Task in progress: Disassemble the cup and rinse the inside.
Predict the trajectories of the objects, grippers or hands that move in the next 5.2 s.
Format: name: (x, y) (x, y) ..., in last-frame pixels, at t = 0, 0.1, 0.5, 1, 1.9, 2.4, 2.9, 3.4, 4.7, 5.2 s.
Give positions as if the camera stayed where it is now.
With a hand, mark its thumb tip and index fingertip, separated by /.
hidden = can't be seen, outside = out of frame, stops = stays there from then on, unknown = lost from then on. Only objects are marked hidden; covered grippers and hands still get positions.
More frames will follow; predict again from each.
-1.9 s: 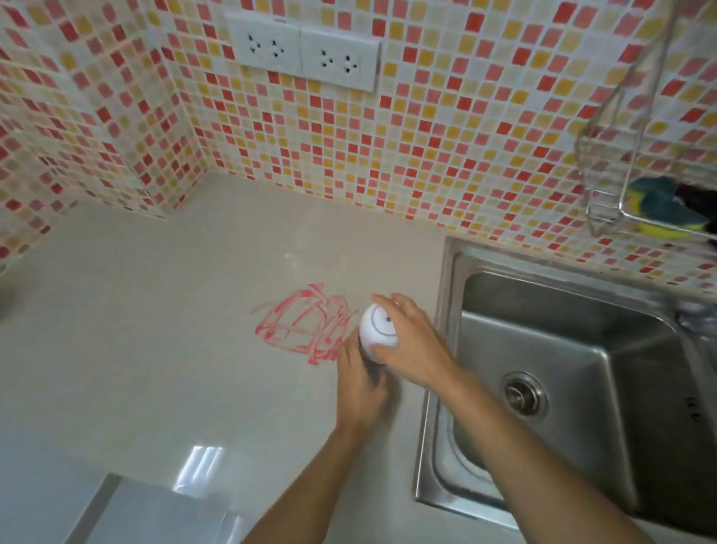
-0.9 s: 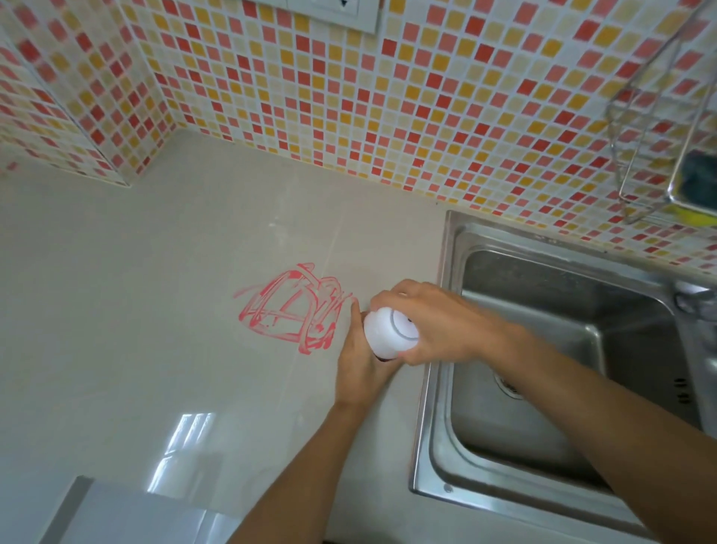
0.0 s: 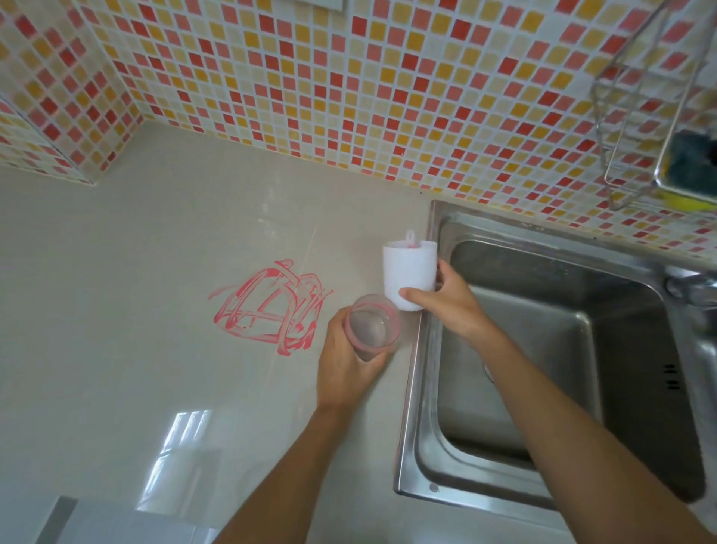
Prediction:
clear plastic cup: (372, 325) (372, 324) (370, 327) (470, 382) (529, 403) (641, 352) outside outside outside outside
short pink-stained white straw: (410, 239) (412, 249) (403, 278) stops
left hand: (400, 345)/(356, 308) (399, 344)/(356, 307) (397, 342)/(356, 308) (484, 419)/(460, 360) (487, 415)/(528, 378) (622, 382)/(629, 332) outside outside outside outside
right hand: (401, 295)/(418, 262) (398, 300)/(418, 263) (385, 316)/(407, 261) (530, 436)/(546, 407) (574, 467)/(583, 428) (689, 390)/(707, 366) (702, 332)/(700, 298) (699, 318)/(688, 311) outside outside

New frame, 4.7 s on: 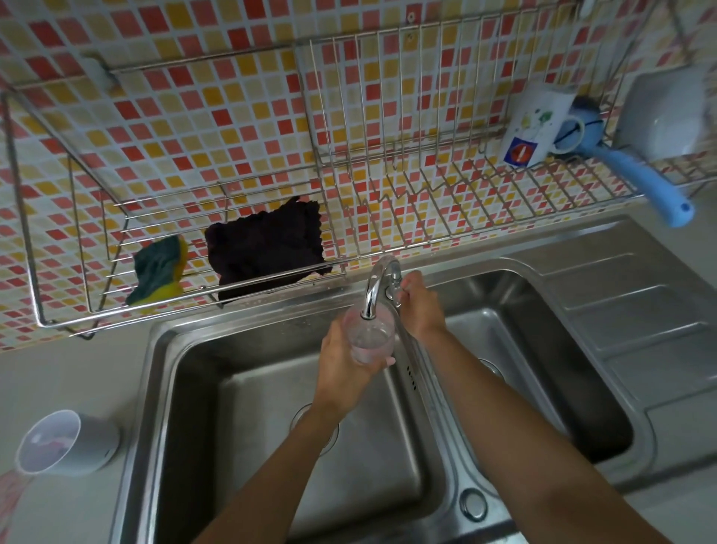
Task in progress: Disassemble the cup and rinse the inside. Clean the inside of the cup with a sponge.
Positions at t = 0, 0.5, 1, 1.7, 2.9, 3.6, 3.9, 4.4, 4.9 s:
clear plastic cup: (370, 334) (364, 332) (356, 377) (338, 418) (183, 432) (120, 421) (136, 405) (156, 417) (158, 423)
yellow and green sponge: (159, 271) (159, 271) (159, 271) (159, 271) (159, 271) (94, 262) (161, 422) (182, 417) (164, 450)
left hand: (393, 360)/(359, 311) (389, 359)/(352, 311) (380, 409)/(344, 366) (331, 450)/(324, 405) (200, 446)/(155, 420) (116, 457)/(90, 399) (136, 443)/(113, 387) (151, 445)/(133, 386) (152, 457)/(141, 393)
right hand: (406, 293)/(405, 292) (401, 317)/(412, 298) (430, 414)/(426, 380) (434, 419)/(425, 386) (162, 353)/(152, 328) (108, 268)/(70, 222) (167, 422)/(134, 406) (192, 433)/(168, 416) (176, 466)/(143, 463)

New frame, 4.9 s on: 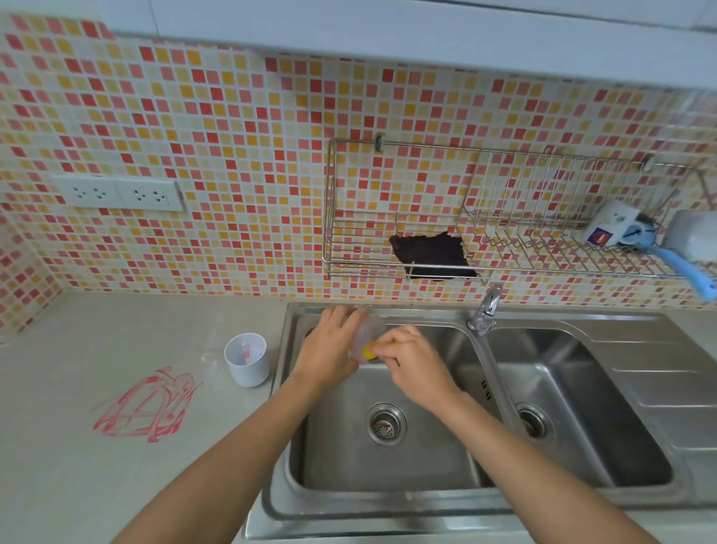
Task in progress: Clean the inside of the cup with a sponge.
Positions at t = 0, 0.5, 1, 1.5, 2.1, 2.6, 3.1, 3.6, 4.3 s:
clear plastic cup: (367, 335) (361, 339) (364, 334) (363, 329) (366, 332) (365, 329) (362, 323) (366, 326) (367, 319)
yellow and green sponge: (371, 351) (374, 367) (374, 346) (366, 344) (372, 330) (376, 337) (379, 350) (383, 354) (377, 330)
left hand: (357, 357)/(364, 314) (357, 357)/(357, 315) (361, 362)/(364, 305) (367, 351)/(364, 305) (370, 352)/(380, 308) (369, 352)/(374, 302) (370, 353)/(364, 304) (367, 355)/(378, 305) (372, 349)/(381, 294)
right hand: (382, 360)/(366, 351) (372, 363)/(364, 353) (387, 354)/(378, 348) (382, 355)/(362, 344) (385, 355)/(372, 346) (391, 356)/(374, 343) (374, 344)/(362, 339) (375, 346)/(364, 340) (387, 347)/(377, 339)

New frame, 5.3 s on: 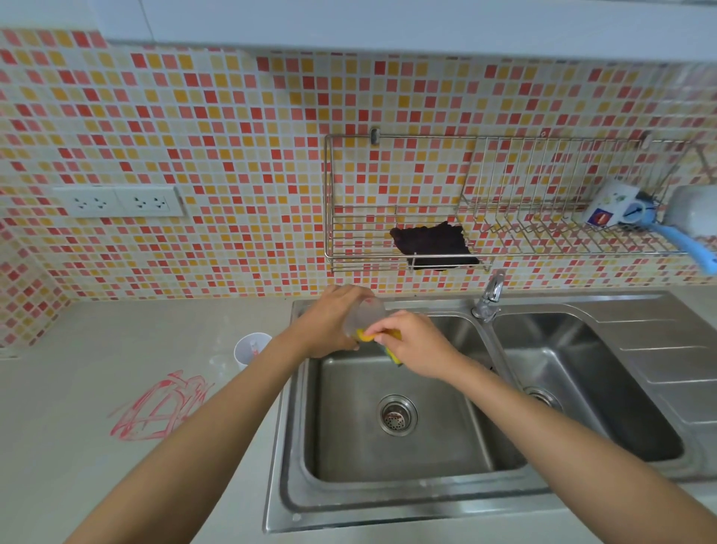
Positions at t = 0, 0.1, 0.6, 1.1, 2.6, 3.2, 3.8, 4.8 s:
clear plastic cup: (365, 317) (365, 321) (364, 325) (368, 309) (375, 303) (373, 321) (378, 322) (349, 317)
yellow and green sponge: (382, 342) (375, 323) (378, 327) (373, 326) (383, 318) (381, 324) (382, 335) (396, 244)
left hand: (365, 345)/(373, 295) (368, 346)/(375, 294) (364, 352)/(377, 298) (378, 340)/(370, 285) (385, 335)/(372, 281) (379, 348)/(381, 294) (377, 348)/(387, 297) (353, 341)/(351, 290)
right hand: (378, 333)/(365, 331) (391, 332)/(374, 330) (397, 352)/(381, 339) (390, 331)/(375, 324) (395, 328)/(381, 317) (402, 335)/(379, 329) (395, 346)/(378, 335) (392, 231)/(388, 222)

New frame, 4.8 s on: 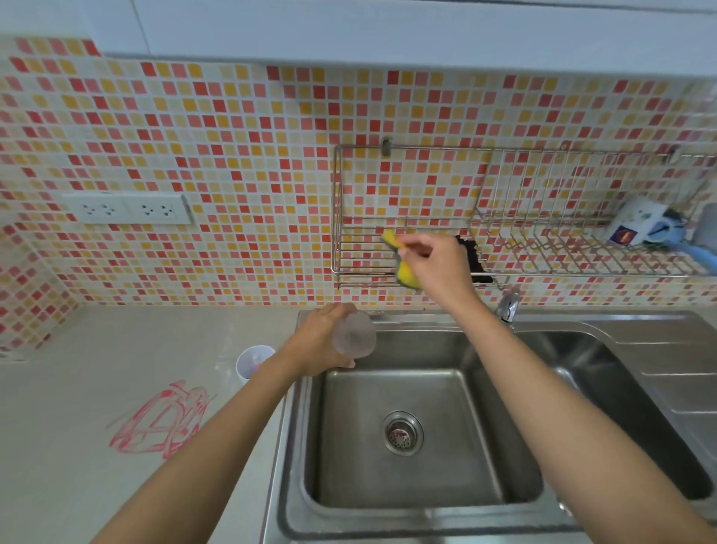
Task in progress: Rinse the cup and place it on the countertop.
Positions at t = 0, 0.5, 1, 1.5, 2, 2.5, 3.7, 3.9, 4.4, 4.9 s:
clear plastic cup: (354, 335) (358, 332) (398, 349) (479, 347) (487, 345) (478, 347) (487, 358) (489, 357) (484, 359) (468, 363)
yellow and green sponge: (404, 261) (378, 261) (385, 262) stops
left hand: (357, 361)/(357, 307) (366, 354)/(358, 305) (415, 372)/(402, 329) (501, 369)/(485, 333) (514, 356)/(494, 326) (513, 362)/(484, 335) (521, 372)/(494, 343) (520, 376)/(495, 344) (510, 374)/(492, 335) (497, 381)/(472, 346)
right hand: (401, 248)/(396, 238) (380, 252)/(379, 259) (476, 327)/(471, 320) (503, 336)/(508, 318) (501, 344)/(493, 325) (498, 349)/(487, 328) (494, 342)/(487, 330) (498, 330)/(496, 331) (510, 324)/(506, 329) (518, 329)/(508, 329)

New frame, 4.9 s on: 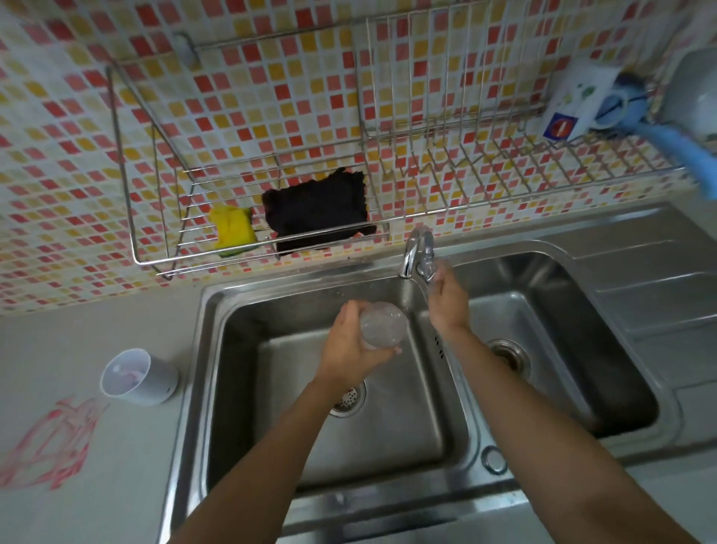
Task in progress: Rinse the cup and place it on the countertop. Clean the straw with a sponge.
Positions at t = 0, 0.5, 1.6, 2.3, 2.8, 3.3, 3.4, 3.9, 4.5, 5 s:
white cup shell: (139, 377) (139, 377) (139, 377) (139, 377) (134, 384) (132, 381) (132, 379) (123, 388) stops
clear plastic cup: (382, 325) (331, 423) hidden (119, 450) (106, 461) stops
yellow and green sponge: (233, 229) (233, 229) (233, 229) (233, 229) (233, 229) (233, 229) (233, 229) (233, 229) (225, 232) (169, 300)
short pink-stained white straw: (128, 374) (128, 374) (128, 374) (128, 374) (127, 381) (117, 378) (120, 375) (79, 346) (124, 331) (181, 303)
left hand: (401, 352)/(372, 313) (337, 459)/(319, 407) (281, 472)/(296, 434) (119, 476)/(77, 453) (54, 457)/(47, 429) (107, 373)/(120, 362) (112, 372)/(124, 365) (67, 342)/(75, 334) (93, 318)/(101, 322) (169, 303)/(177, 304)
right hand: (439, 274)/(431, 274) (381, 442)/(385, 443) (380, 460)/(386, 456) (159, 416)/(181, 371) (118, 410)/(137, 355) (106, 411)/(132, 352) (109, 411)/(133, 352) (125, 360)/(122, 327) (221, 231)/(233, 211) (174, 294)/(153, 263)

